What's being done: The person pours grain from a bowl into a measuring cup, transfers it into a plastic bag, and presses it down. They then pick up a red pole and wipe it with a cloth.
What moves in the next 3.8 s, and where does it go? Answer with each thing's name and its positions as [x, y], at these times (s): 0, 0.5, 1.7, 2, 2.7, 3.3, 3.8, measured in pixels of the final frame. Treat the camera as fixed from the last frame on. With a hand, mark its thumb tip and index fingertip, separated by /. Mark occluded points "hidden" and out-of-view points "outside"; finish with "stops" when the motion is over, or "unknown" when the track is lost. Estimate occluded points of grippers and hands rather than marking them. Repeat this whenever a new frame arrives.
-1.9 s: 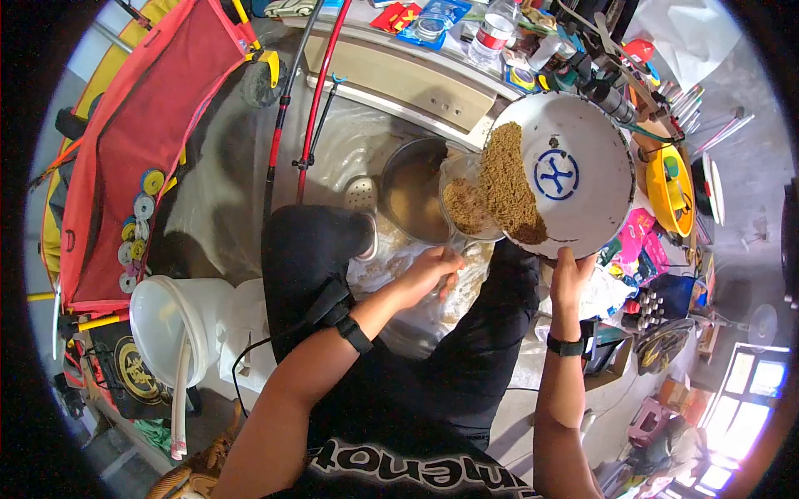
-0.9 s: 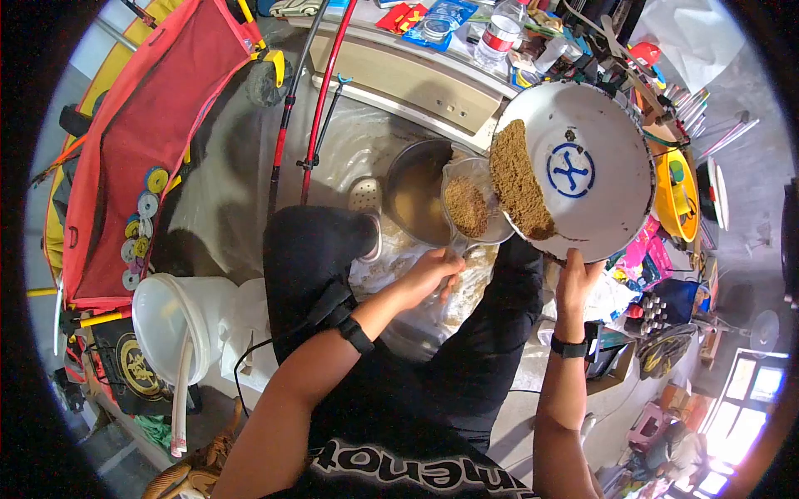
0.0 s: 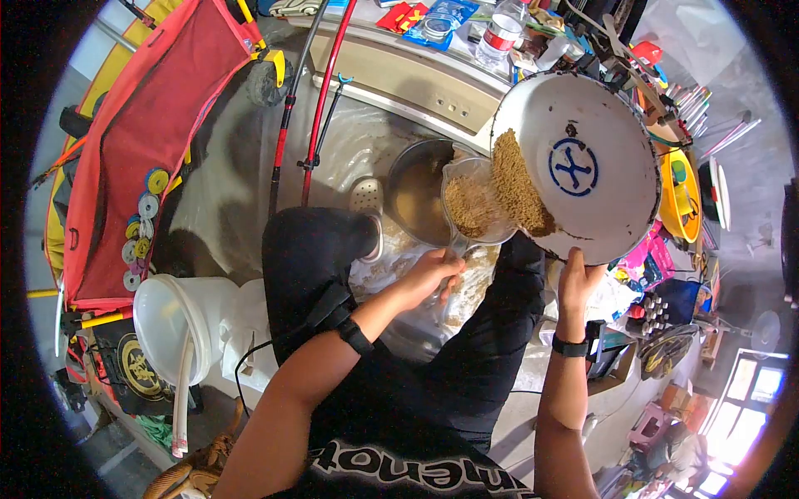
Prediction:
white enamel bowl: [574, 167] [563, 168] [632, 151] [651, 60] [619, 29] [635, 40] [635, 40]
clear plastic measuring cup: [478, 202] [482, 203] [483, 205] [474, 210] [467, 202] [474, 207] [486, 246]
left hand: [462, 261]/[462, 270] [466, 265]/[464, 272] [462, 265]/[459, 276] [453, 268]/[451, 280] [452, 263]/[447, 277] [451, 269]/[448, 275] [446, 306]/[444, 314]
right hand: [574, 250]/[592, 231] [567, 250]/[574, 238] [643, 226]/[637, 213] [682, 114]/[669, 106] [657, 61]/[645, 61] [715, 363]/[720, 337] unknown

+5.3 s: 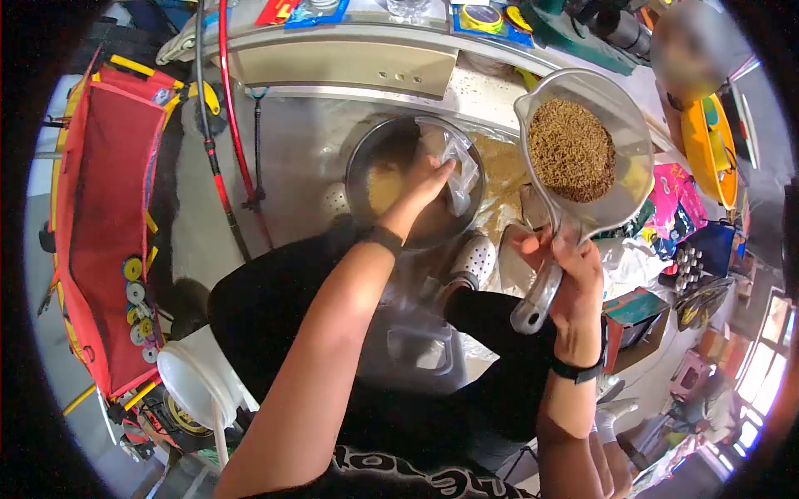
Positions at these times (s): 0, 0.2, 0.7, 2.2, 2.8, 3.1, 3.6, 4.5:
clear plastic measuring cup: [583, 152] [570, 138] [576, 138] [504, 120] [490, 117] [491, 115] [493, 112] [472, 114]
clear plastic bag: [459, 172] [460, 169] [468, 177] [425, 178] [417, 185] stops
left hand: [452, 163]/[439, 168] [455, 163]/[439, 161] [453, 175]/[458, 168] [411, 131]/[421, 125] [411, 131]/[417, 133] [410, 131]/[416, 132] [412, 134]/[419, 135] [426, 130]/[422, 126]
right hand: [561, 239]/[546, 234] [560, 224]/[544, 224] [560, 217]/[550, 217] [495, 223]/[508, 234] [486, 220]/[502, 230] [484, 220]/[499, 228] [483, 221]/[496, 224] [465, 245]/[473, 219]

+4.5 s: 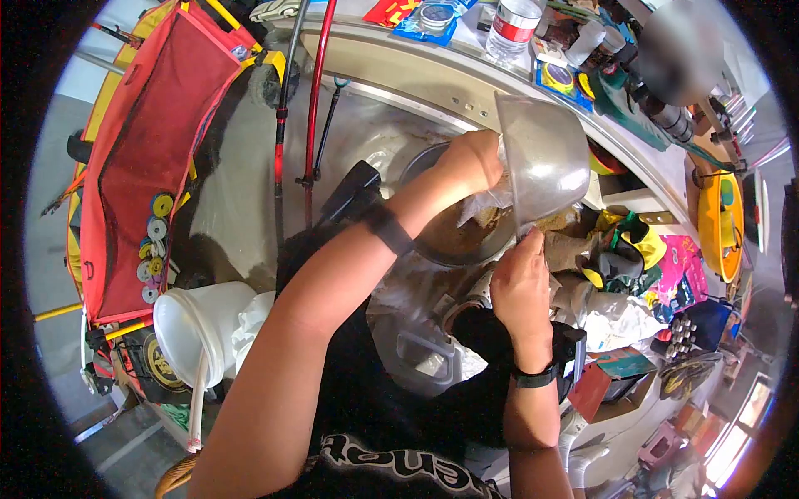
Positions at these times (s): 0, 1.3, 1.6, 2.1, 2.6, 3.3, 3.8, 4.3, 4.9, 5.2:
clear plastic measuring cup: [542, 158] [659, 198] [660, 193] [664, 196] [659, 189] [648, 178] [642, 175] [656, 221] [651, 301] [650, 323]
clear plastic bag: [484, 207] [508, 225] [512, 222] [518, 229] [510, 227] [496, 218] [493, 219] stops
left hand: [499, 161]/[495, 157] [497, 222]/[495, 224] [503, 215]/[503, 220] [498, 230]/[500, 209] [471, 227]/[490, 206] [476, 223]/[481, 216] [508, 224]/[511, 221] [470, 283]/[483, 277] [405, 440]/[425, 436] unknown
right hand: [513, 261]/[524, 241] [601, 235]/[607, 232] [603, 233]/[608, 224] [608, 234]/[614, 225] [605, 231]/[608, 221] [581, 225]/[592, 217] [584, 222]/[592, 209] [602, 248]/[605, 246] [576, 353]/[583, 340] [570, 363]/[574, 365]

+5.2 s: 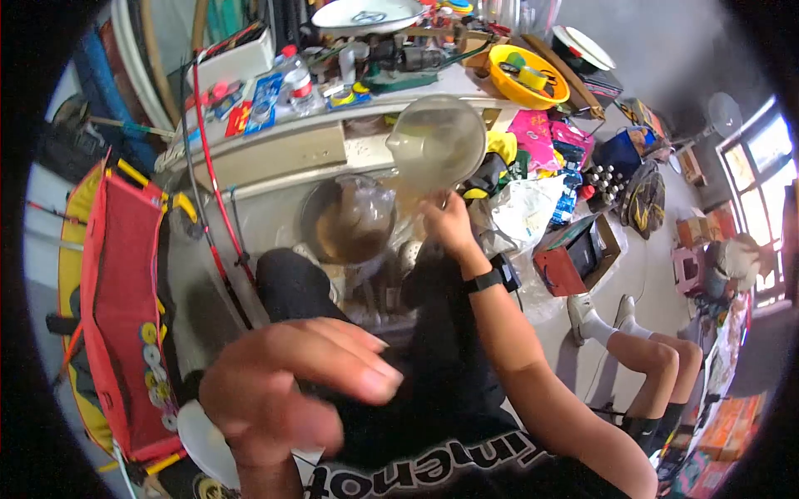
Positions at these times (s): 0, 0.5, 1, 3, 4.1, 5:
clear plastic measuring cup: [437, 142] [430, 152] [430, 150] [432, 153] [432, 155] [433, 175]
right hand: [420, 202]/[427, 203] [417, 208]/[420, 206] [417, 206]/[421, 204] [432, 191]/[425, 190] [432, 190]/[425, 190] [441, 181]/[429, 186]

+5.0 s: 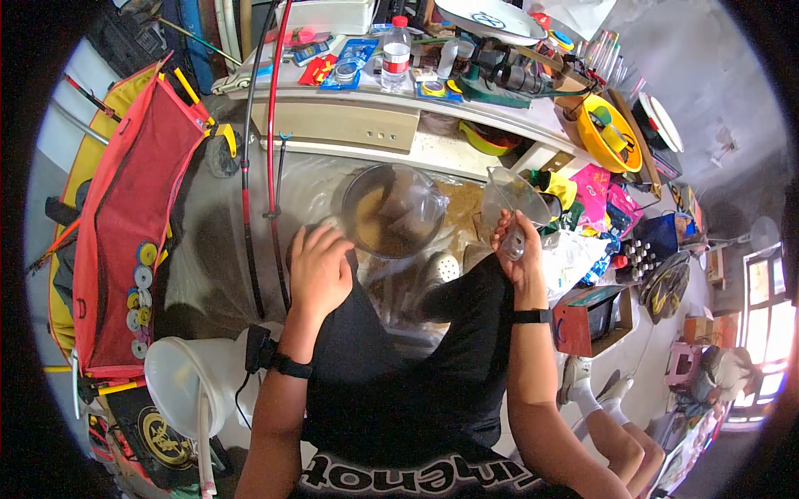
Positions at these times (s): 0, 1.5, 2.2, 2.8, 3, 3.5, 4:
clear plastic measuring cup: [514, 203] [502, 181] [334, 52] [359, 37] stops
left hand: [342, 257]/[347, 246] [336, 261]/[341, 246] [333, 246]/[339, 233] [320, 237]/[327, 223] [319, 236]/[325, 222] [325, 235]/[330, 224] [328, 248]/[335, 242]
right hand: [519, 211]/[505, 212] [500, 212]/[487, 210] [345, 69]/[340, 80] [350, 40]/[343, 49] [347, 41]/[340, 48] [347, 68]/[357, 67] [304, 188]/[287, 170]

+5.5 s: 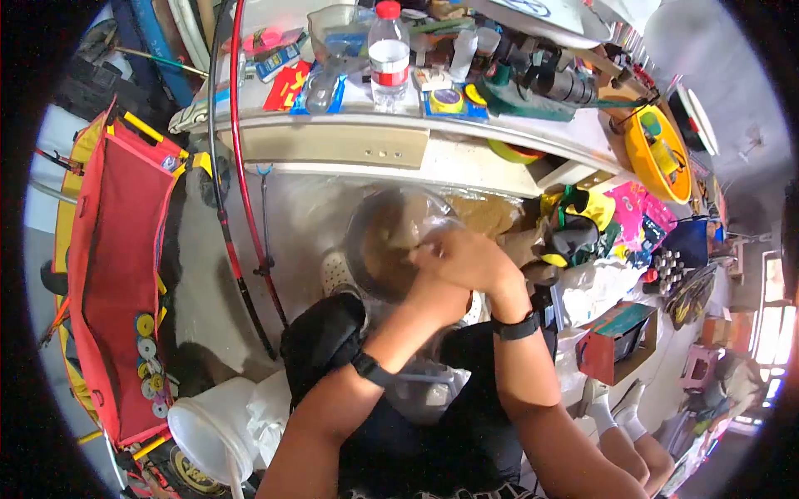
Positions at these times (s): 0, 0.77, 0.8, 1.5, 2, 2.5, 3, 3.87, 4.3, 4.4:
red pole: [238, 162] [238, 162] [238, 162] [238, 162] [233, 175] [190, 145] [128, 145] [483, 176] [542, 234] [545, 278]
yellow and gray cloth: [587, 210] [587, 210] [587, 210] [587, 210] [587, 210] [587, 210] [587, 210] [590, 213] [634, 233] [643, 244]
left hand: [463, 279]/[481, 251] [471, 282]/[480, 257] [471, 279]/[480, 255] [272, 193]/[259, 173] [249, 205]/[249, 207] [220, 203]/[224, 211] [180, 271]/[186, 260] [312, 368]/[288, 370] [321, 405]/[301, 400] [329, 421]/[307, 411]
right hand: [416, 254]/[426, 245] [417, 253]/[424, 244] [417, 252]/[425, 242] [421, 219]/[423, 206] [433, 222]/[436, 205] [434, 231]/[438, 218] [492, 237]/[484, 232] [586, 232]/[587, 234] [687, 282]/[681, 252] [705, 307]/[704, 269]

